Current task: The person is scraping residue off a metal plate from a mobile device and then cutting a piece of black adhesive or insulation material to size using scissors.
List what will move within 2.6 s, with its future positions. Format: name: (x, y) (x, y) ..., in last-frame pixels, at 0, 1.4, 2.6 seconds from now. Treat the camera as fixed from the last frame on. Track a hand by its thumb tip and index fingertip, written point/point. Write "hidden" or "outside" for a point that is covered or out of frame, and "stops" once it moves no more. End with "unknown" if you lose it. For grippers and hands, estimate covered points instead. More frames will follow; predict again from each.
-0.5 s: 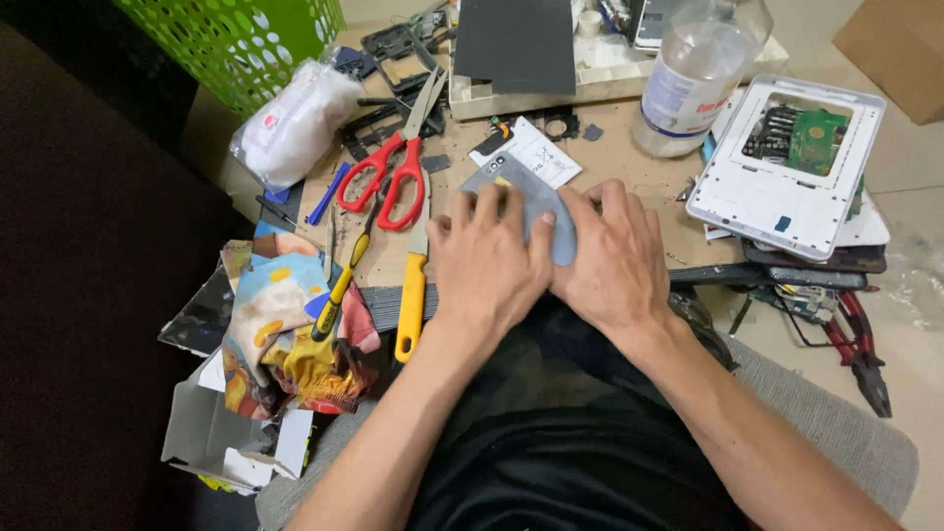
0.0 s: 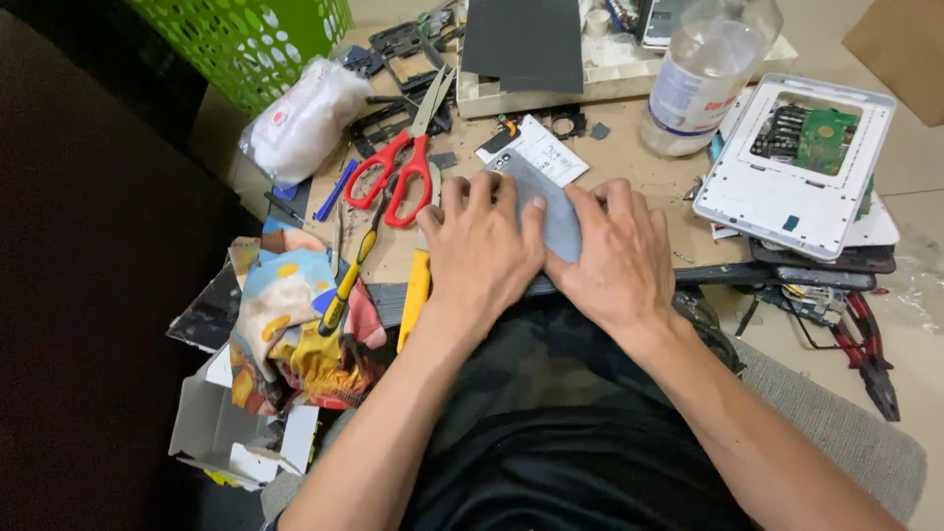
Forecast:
left hand: (537, 204)/(509, 186) (561, 218)/(533, 192) (562, 223)/(536, 199)
right hand: (538, 239)/(570, 193) (561, 227)/(565, 188) (560, 226)/(567, 188)

